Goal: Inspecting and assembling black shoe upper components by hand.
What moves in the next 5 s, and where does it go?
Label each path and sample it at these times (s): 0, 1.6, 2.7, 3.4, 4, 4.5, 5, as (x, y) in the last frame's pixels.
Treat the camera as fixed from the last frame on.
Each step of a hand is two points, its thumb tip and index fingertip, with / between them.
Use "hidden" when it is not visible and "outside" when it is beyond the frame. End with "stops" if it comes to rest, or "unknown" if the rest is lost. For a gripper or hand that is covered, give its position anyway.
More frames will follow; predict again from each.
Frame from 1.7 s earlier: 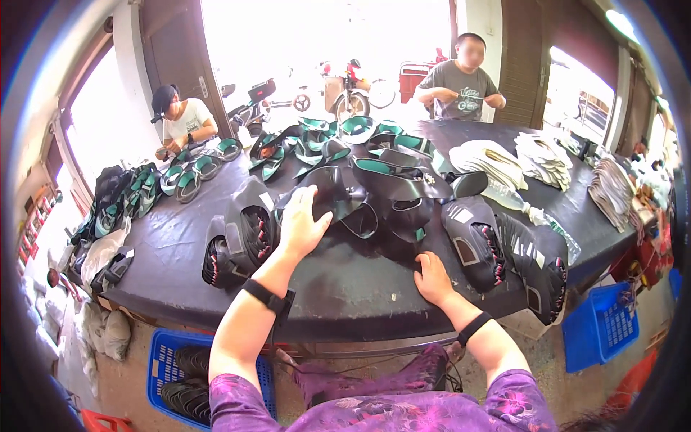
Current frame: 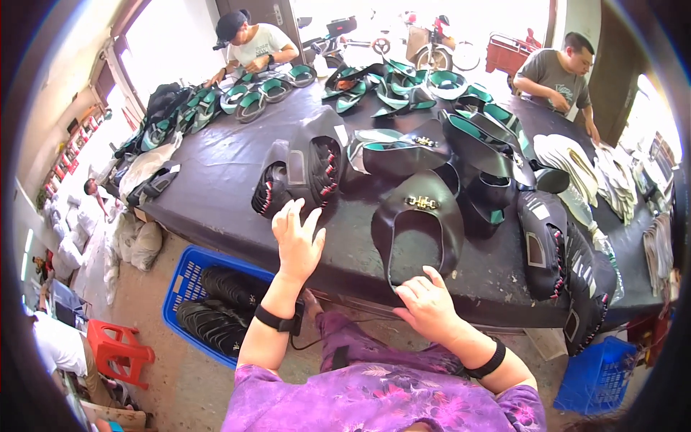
black shoe upper with gold buckle: (417, 221) (381, 210) (525, 230) (401, 264) (387, 253) stops
black shoe lining piece with gray patch: (281, 173) (369, 261) (431, 238) (411, 257) (392, 261) stops
left hand: (325, 232)/(318, 210) (388, 286)/(390, 269) (430, 235)/(429, 224) (337, 232)/(369, 230) (346, 237)/(347, 223) (401, 295)/(414, 282) (404, 326)/(402, 302)
right hand: (399, 315)/(399, 293) (411, 322)/(411, 311) (517, 326)/(555, 294) (434, 344)/(432, 335) (420, 329)/(406, 301) (425, 322)/(417, 296) (419, 322)/(410, 302)

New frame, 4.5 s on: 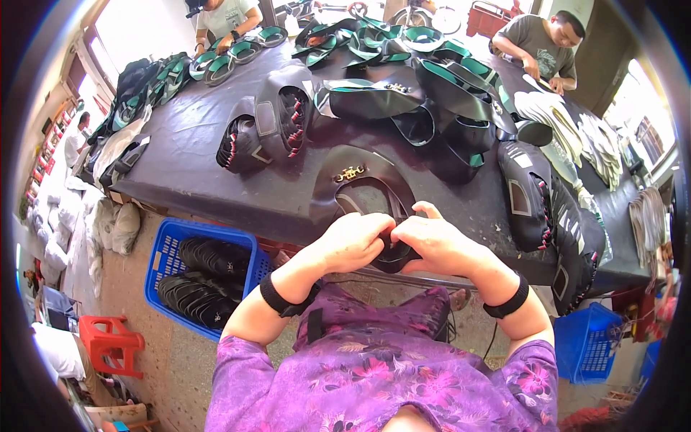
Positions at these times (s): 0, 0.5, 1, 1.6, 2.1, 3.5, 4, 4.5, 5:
black shoe upper with gold buckle: (362, 194) (360, 197) (353, 197) (354, 196) (355, 196) (366, 213) (360, 222) (375, 229) (381, 232)
black shoe lining piece with gray patch: (369, 203) (365, 205) (354, 203) (355, 202) (355, 201) (350, 215) (349, 225) (361, 227) (365, 231)
left hand: (379, 242)/(392, 227) (383, 276)/(379, 249) (368, 269)/(366, 243) (370, 270)/(366, 243) (373, 268)/(369, 244) (346, 291)/(335, 277) (345, 309)/(332, 297) (346, 287)/(326, 290) (337, 287)/(316, 291)
right hand: (406, 272)/(395, 242) (399, 272)/(389, 249) (381, 261)/(375, 240) (380, 259)/(377, 239) (380, 257)/(379, 241) (398, 224)/(376, 218) (383, 230)/(360, 228) (405, 223)/(387, 217) (429, 254)/(396, 230)

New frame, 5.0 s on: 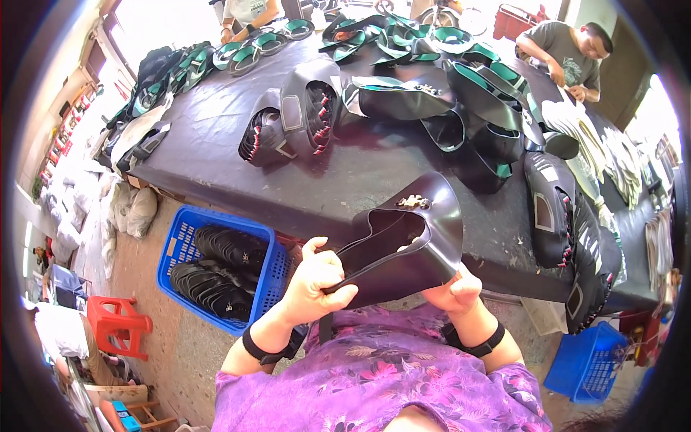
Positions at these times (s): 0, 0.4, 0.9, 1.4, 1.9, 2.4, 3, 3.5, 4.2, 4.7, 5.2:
black shoe upper with gold buckle: (405, 240) (404, 238) (406, 239) (416, 249) (405, 291) (408, 312) (409, 329) (409, 342) (402, 349) (404, 347) (448, 274)
black shoe lining piece with gray patch: (389, 238) (395, 245) (401, 248) (412, 258) (406, 268) (409, 295) (406, 304) (405, 322) (405, 321) (409, 321) (448, 230)
left hand: (355, 293)/(334, 295) (378, 322)/(355, 321) (375, 243)/(379, 201) (401, 223)/(437, 184) (374, 285)/(379, 256) (362, 318)/(371, 307) (369, 338)/(372, 324) (381, 337)/(366, 330) (393, 329)/(401, 309) (406, 304)/(413, 298) (370, 227)/(409, 213)
right hand: (453, 267)/(421, 239) (428, 262)/(416, 245) (426, 255)/(419, 242) (440, 253)/(430, 245) (446, 304)/(437, 283) (449, 321)/(438, 303) (445, 332)/(437, 319) (447, 344)/(437, 333) (447, 360)/(431, 347) (447, 354)/(442, 346) (498, 261)/(490, 247)

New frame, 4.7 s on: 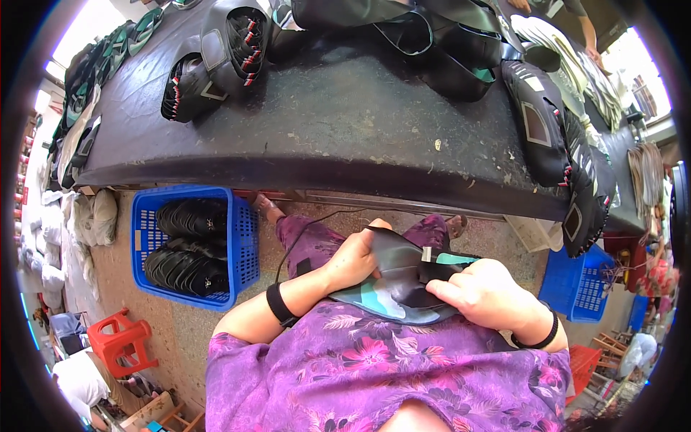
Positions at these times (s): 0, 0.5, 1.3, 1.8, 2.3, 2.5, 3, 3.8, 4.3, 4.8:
black shoe upper with gold buckle: (397, 297) (440, 206) (419, 113) (440, 116) (441, 123) (450, 136) (465, 175) (431, 163) stops
black shoe lining piece with gray patch: (397, 265) (431, 149) (423, 133) (447, 132) (447, 129) (459, 145) (478, 172) (453, 152) stops
left hand: (389, 244)/(396, 235) (325, 161)/(374, 134) (418, 231)/(423, 214) (450, 212)/(446, 204) (468, 184)/(462, 182) (467, 207)/(468, 195) (483, 174)/(499, 138) (410, 176)/(411, 146) (440, 190)/(462, 178) (422, 180)/(438, 154)
right hand: (450, 300)/(442, 291) (498, 184)/(484, 167) (469, 120)/(458, 114) (468, 240)/(472, 218) (482, 237)/(489, 224) (492, 238)/(499, 225) (486, 240)/(493, 224) (473, 250)/(489, 185) (468, 252)/(488, 182) (475, 242)/(495, 183)

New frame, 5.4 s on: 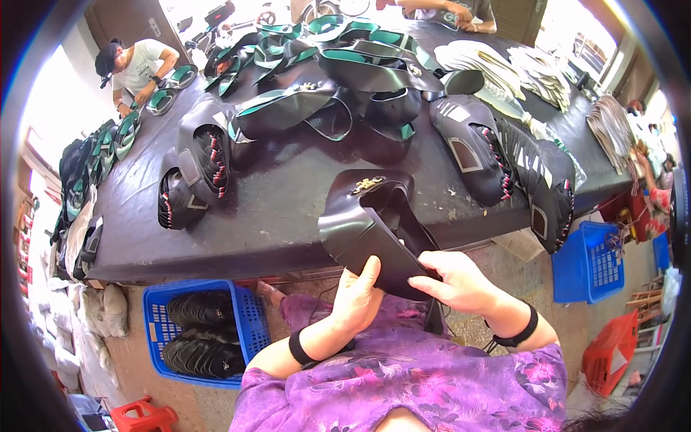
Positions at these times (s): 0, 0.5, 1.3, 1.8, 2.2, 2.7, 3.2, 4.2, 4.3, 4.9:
black shoe upper with gold buckle: (376, 229) (371, 233) (363, 219) (366, 217) (370, 220) (374, 226) (385, 232) (334, 178) (341, 178) (342, 189)
black shoe lining piece with gray patch: (391, 218) (387, 228) (371, 244) (370, 233) (373, 234) (377, 243) (383, 250) (331, 179) (339, 178) (341, 189)
left hand: (376, 259)/(384, 238) (349, 245)/(345, 228) (326, 247)/(324, 217) (319, 240)/(310, 204) (319, 242)/(306, 195) (313, 249)/(322, 203) (314, 240)/(324, 201) (315, 256)/(342, 238) (318, 249)/(343, 231) (322, 239)/(339, 220)
right hand: (413, 283)/(419, 273) (395, 298)/(389, 270) (415, 233)/(402, 192) (411, 219)/(397, 198) (427, 208)/(409, 190) (435, 217)/(402, 191) (446, 220)/(413, 212) (439, 223)/(406, 217) (429, 214)/(398, 207) (374, 242)/(350, 219)

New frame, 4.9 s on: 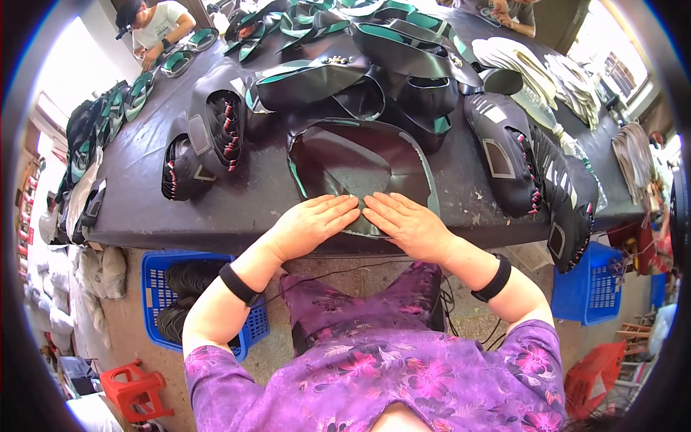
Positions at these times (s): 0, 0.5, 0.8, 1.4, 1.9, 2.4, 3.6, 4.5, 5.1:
black shoe upper with gold buckle: (362, 176) (365, 177) (378, 189) (342, 173) (318, 169) (254, 158) (256, 150) (136, 184) (126, 200)
black shoe lining piece with gray patch: (361, 176) (364, 176) (377, 189) (346, 162) (327, 164) (256, 152) (269, 141) hidden hidden
left hand: (335, 227)/(356, 210) (315, 213)/(328, 190) (319, 202)/(318, 198) (274, 219)/(273, 213) (275, 229)/(280, 215) (249, 229)/(252, 204) (205, 268)/(212, 236) (142, 202)/(130, 184) (277, 103)/(272, 80)
right hand: (389, 236)/(367, 209) (410, 237)/(392, 217) (450, 223)/(440, 208) (349, 232)/(337, 205) (307, 233)/(298, 204) (302, 223)/(298, 209) (286, 270)/(277, 261) (385, 219)/(375, 210) (383, 216)/(380, 201)

